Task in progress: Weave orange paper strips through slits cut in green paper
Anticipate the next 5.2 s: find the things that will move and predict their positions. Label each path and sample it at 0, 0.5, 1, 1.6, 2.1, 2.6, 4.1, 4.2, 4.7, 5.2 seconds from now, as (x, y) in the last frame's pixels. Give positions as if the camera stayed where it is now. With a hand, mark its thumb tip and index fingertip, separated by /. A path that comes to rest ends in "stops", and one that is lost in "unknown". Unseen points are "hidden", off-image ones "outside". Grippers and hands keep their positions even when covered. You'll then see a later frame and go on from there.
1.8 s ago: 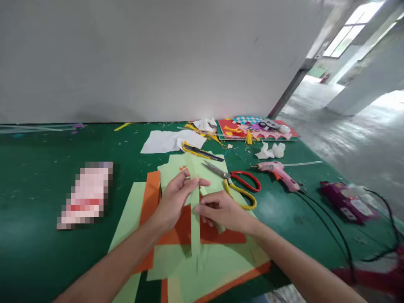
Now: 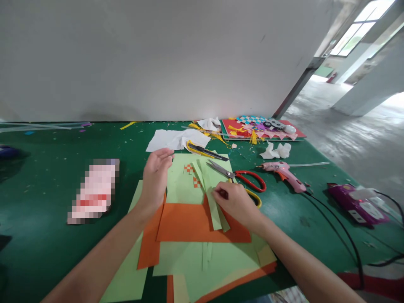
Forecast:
long orange paper strip: (153, 216) (153, 216) (153, 219) (156, 211) (196, 195) (211, 181) (212, 183) (211, 186) (211, 198) (210, 191)
left hand: (173, 157)/(172, 151) (164, 180)/(169, 162) (164, 176)/(168, 157) (171, 166)/(175, 148) (208, 177)/(205, 167) (207, 177)/(205, 182) (212, 182)/(217, 192) (211, 180)/(214, 191) (218, 191)/(218, 208) (218, 186)/(224, 200)
right hand: (215, 191)/(219, 199) (212, 193)/(208, 192) (213, 193)/(208, 192) (213, 193)/(207, 192) (207, 191)/(213, 207) (235, 168)/(236, 184) (219, 181)/(220, 188) (220, 180)/(220, 186) (220, 186)/(220, 186) (219, 180)/(227, 192)

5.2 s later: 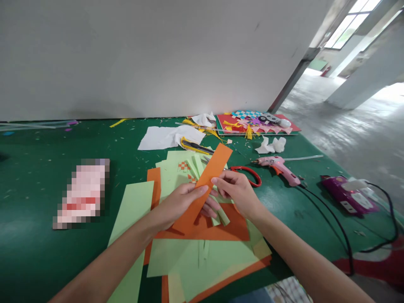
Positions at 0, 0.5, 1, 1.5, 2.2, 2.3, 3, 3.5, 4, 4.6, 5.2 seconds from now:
long orange paper strip: (201, 190) (204, 195) (206, 192) (209, 200) (210, 203) (210, 203) (206, 198) (208, 196) (203, 194) (196, 203) (190, 214)
left hand: (211, 184)/(218, 198) (212, 190)/(215, 205) (215, 195)/(215, 209) (216, 204)/(216, 218) (215, 192)/(217, 213) (215, 192)/(216, 213) (210, 188)/(217, 206) (222, 205)/(217, 194) (213, 193)/(211, 198) stops
right hand: (212, 178)/(220, 189) (224, 166)/(228, 177) (233, 162)/(235, 172) (225, 168)/(225, 174) (232, 162)/(228, 172) (231, 162)/(227, 171) (219, 192)/(208, 184) (213, 183)/(208, 180) (214, 177)/(211, 176) (214, 176)/(209, 178) (213, 178)/(218, 188)

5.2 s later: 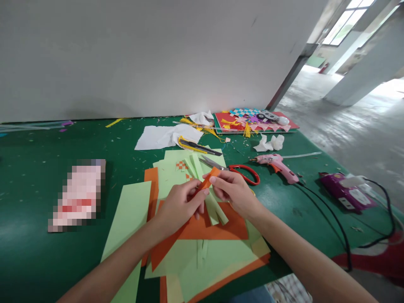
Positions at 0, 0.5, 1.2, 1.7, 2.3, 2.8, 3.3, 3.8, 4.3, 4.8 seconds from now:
long orange paper strip: (187, 215) (184, 223) (183, 229) (183, 230) (181, 232) (182, 232) (190, 224) (194, 215) (199, 208) (199, 207)
left hand: (209, 189)/(206, 200) (209, 192)/(209, 202) (210, 191)/(210, 204) (210, 191)/(210, 207) (210, 192)/(210, 210) (210, 193)/(211, 211) (214, 196)/(215, 211) stops
right hand: (211, 177)/(216, 188) (208, 181)/(218, 193) (207, 183)/(212, 193) (207, 183)/(214, 195) (209, 181)/(213, 189) (209, 182)/(215, 191) (214, 176)/(220, 186) (221, 169)/(223, 178) (209, 185)/(218, 193) (210, 183)/(220, 193)

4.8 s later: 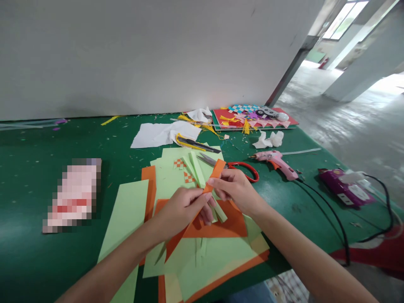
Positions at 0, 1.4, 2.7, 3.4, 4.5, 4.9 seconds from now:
long orange paper strip: (197, 206) (208, 188) (213, 182) (218, 177) (224, 169) (225, 166)

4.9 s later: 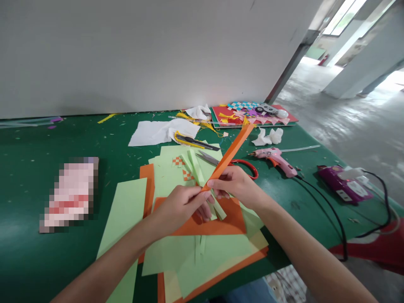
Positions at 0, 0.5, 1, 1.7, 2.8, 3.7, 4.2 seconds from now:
long orange paper strip: (223, 163) (224, 162) (225, 162) (225, 162) (228, 156) (211, 173) (203, 181)
right hand: (207, 184)/(212, 192) (206, 184)/(209, 192) (207, 182)/(215, 189) (207, 181)/(217, 191) (208, 181)/(214, 187) (216, 170)/(223, 175) (204, 180)/(209, 185)

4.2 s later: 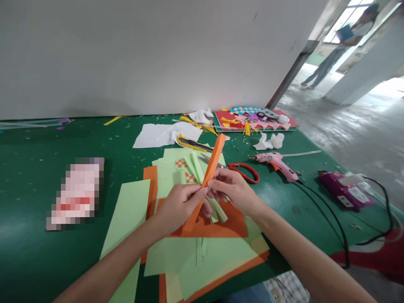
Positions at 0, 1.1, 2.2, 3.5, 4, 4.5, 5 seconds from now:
long orange paper strip: (206, 183) (209, 186) (200, 207) (194, 219) (190, 229) (187, 234) (180, 238)
right hand: (207, 182)/(211, 187) (213, 178)/(223, 185) (208, 185)/(217, 190) (208, 185)/(215, 190) (208, 185)/(216, 191) (211, 180)/(219, 186) (211, 196)/(209, 197)

